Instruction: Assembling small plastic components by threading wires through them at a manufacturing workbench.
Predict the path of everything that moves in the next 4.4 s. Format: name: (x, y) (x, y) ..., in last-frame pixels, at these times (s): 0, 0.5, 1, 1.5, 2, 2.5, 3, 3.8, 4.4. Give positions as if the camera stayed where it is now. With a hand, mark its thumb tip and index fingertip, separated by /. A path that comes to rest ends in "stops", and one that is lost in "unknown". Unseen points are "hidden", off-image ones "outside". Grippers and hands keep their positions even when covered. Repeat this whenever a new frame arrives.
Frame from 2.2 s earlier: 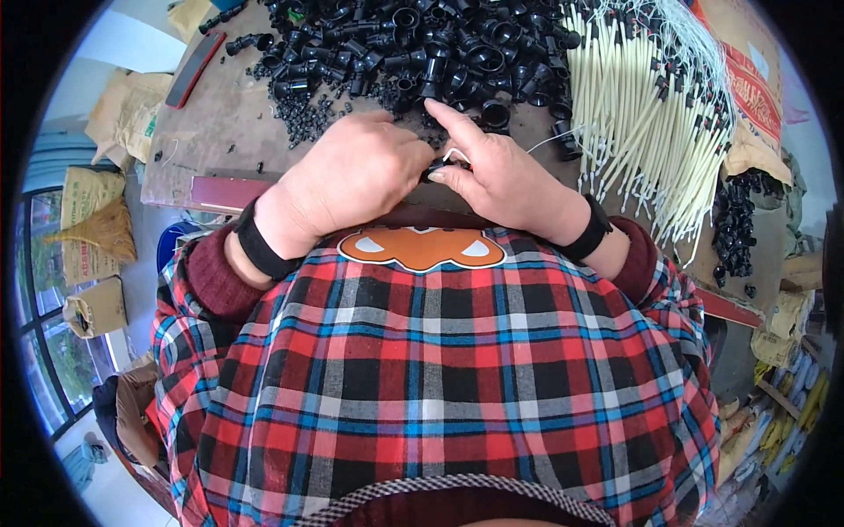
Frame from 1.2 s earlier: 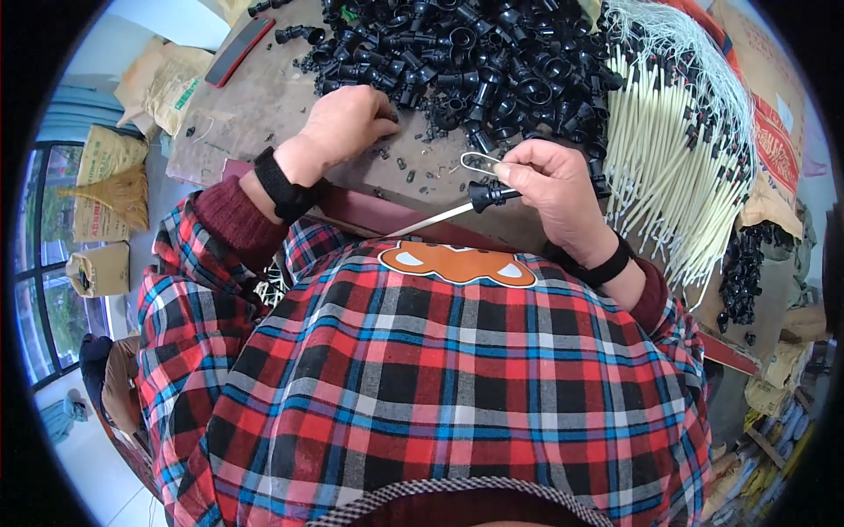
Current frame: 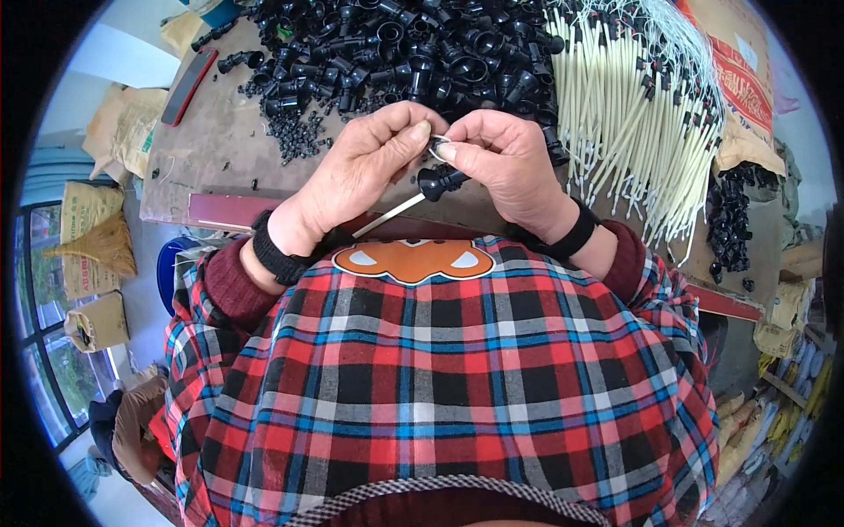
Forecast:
black plastic fitting with cream rod and string: (437, 183) (432, 194) (425, 205) (426, 203) (429, 192) (433, 198) (433, 188) (445, 184) (436, 190)
left hand: (433, 128)/(445, 134) (430, 147)/(413, 169) (420, 155)/(387, 199) (396, 137)/(375, 190) (442, 147)/(409, 186) (428, 134)/(408, 160) (437, 129)/(425, 144) (365, 182)/(364, 167) (427, 142)/(423, 142)
right hand: (448, 152)/(441, 147) (436, 157)/(433, 158) (433, 172)/(430, 183) (432, 170)/(430, 179) (440, 157)/(433, 163) (439, 159)/(431, 160) (445, 161)/(435, 157) (452, 150)/(446, 160) (439, 157)/(431, 159)

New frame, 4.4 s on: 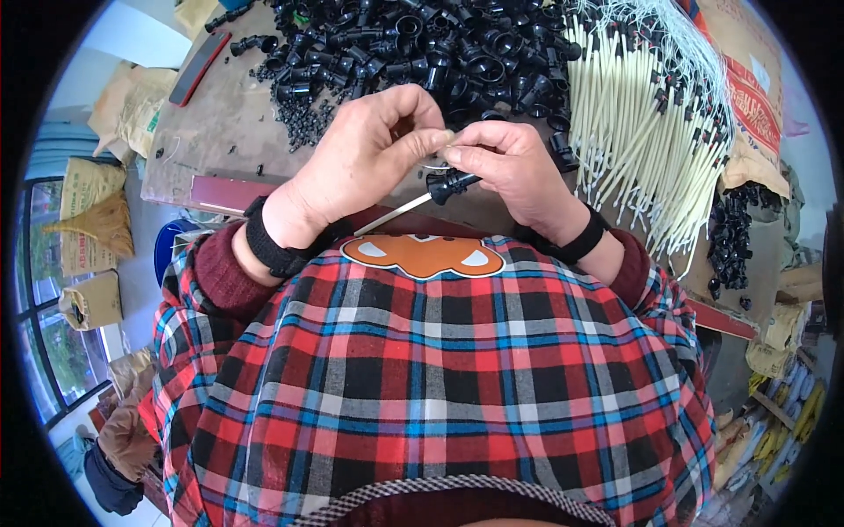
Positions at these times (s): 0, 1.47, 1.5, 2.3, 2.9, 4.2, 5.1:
black plastic fitting with cream rod and string: (444, 187) (439, 162) (433, 161) (437, 193) (445, 192) hidden hidden
cream rod with black tip and string: hidden hidden hidden hidden hidden (660, 154) (464, 151)
left hand: (439, 139)/(435, 138) (421, 156)/(401, 176) (415, 153)/(395, 172) (452, 173)/(429, 198) (460, 177)/(472, 182) (419, 126)/(424, 115) (407, 156)/(415, 124)
right hand: (450, 154)/(442, 156) (486, 139)/(486, 138) (497, 137)/(496, 140) (456, 189)/(449, 156) (464, 189)/(456, 171) (665, 123)/(662, 127) (521, 148)/(529, 152)

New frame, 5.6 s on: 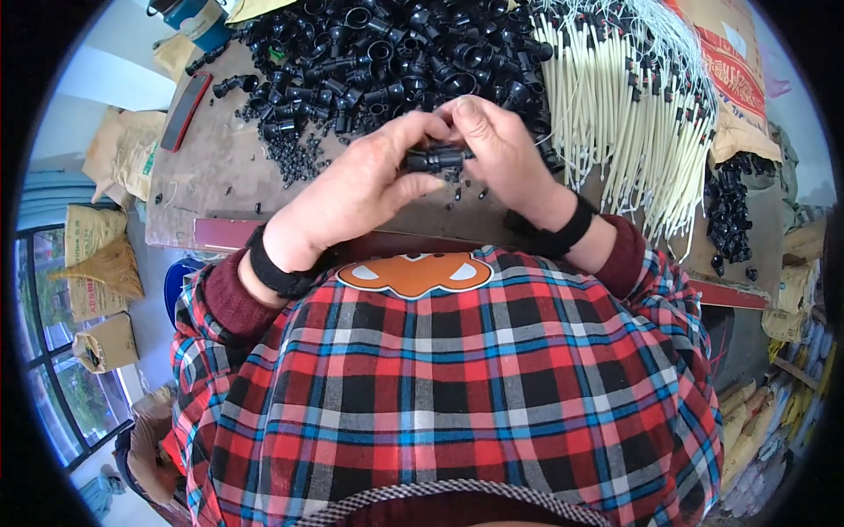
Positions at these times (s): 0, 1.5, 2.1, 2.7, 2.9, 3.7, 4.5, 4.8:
black plastic socket fitting: (430, 159) (395, 185) (411, 185) (400, 193) (403, 193) (408, 189) stops
cream rod with black tip and string: (463, 154) (434, 178) (424, 180) (425, 188) (426, 190) (424, 191) (425, 183) (428, 180)
left hand: (437, 168)/(443, 134) (409, 202)/(415, 170) (421, 187)/(423, 162) (418, 211)/(410, 178) (416, 209)/(407, 178) (417, 206)/(411, 172) stops
right hand: (458, 107)/(442, 115) (459, 173)/(458, 169) (445, 179)/(441, 174) (446, 189)/(447, 185) (446, 193)/(445, 185) (436, 191)/(432, 182) (441, 185)/(437, 177) (442, 183)/(437, 174)

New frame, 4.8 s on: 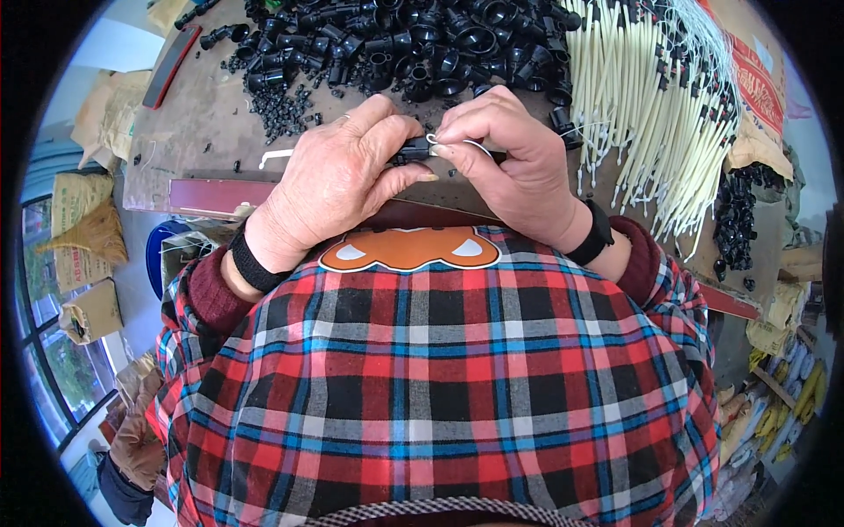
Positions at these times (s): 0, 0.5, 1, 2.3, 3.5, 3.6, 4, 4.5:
black plastic socket fitting: (410, 152) (413, 156) (414, 146) (421, 200) (461, 155) (463, 157) (450, 168) (424, 149)
cream rod with black tip and string: (433, 142) (281, 149) (277, 148) (377, 208) (402, 192) (402, 193) (395, 199) (384, 184)
left hand: (422, 176)/(414, 132) (419, 181)/(416, 135) (421, 175)/(422, 119) (411, 151)/(419, 165) (391, 121)/(396, 118) (383, 113)/(394, 115) (398, 99)/(411, 110) (424, 91)/(435, 85)
right hand: (448, 146)/(444, 135) (444, 157)/(426, 119) (443, 149)/(429, 116) (445, 180)/(431, 158) (463, 127)/(461, 132) (464, 127)/(462, 133) (450, 139)/(450, 145) (435, 110)/(427, 102)

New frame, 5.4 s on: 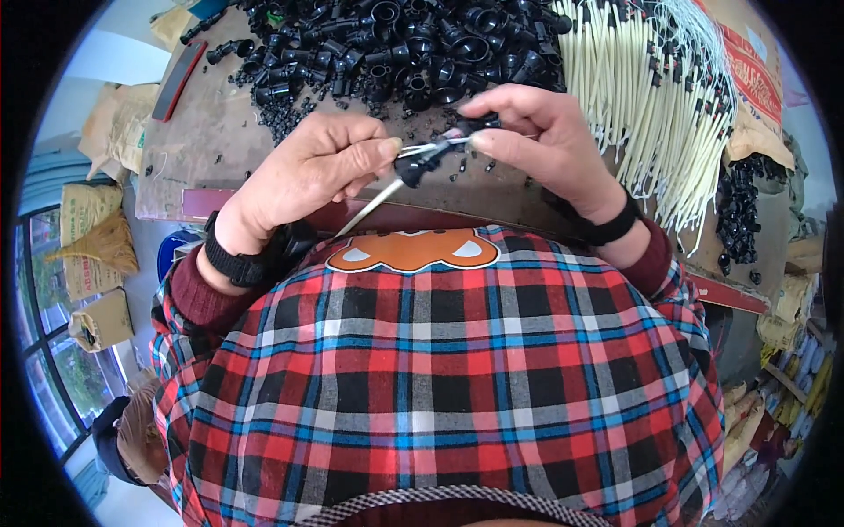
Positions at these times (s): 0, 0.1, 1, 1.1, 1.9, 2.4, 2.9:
black plastic socket fitting: (419, 163) (399, 167) (485, 186) (497, 171) (222, 230) hidden hidden
cream rod with black tip and string: (374, 204) (357, 207) (502, 177) (519, 159) (325, 186) hidden hidden
left hand: (398, 157)/(377, 179) (396, 159)/(373, 176) (484, 184)/(453, 200) (489, 187)/(461, 172) (242, 236)/(243, 226) (422, 157)/(438, 141) (476, 119)/(478, 94)
right hand: (477, 140)/(477, 136) (493, 136)/(492, 130) (487, 115)/(501, 154) (521, 93)/(508, 151) (512, 126)/(524, 142) (594, 97)/(613, 109) (595, 62)/(610, 78)

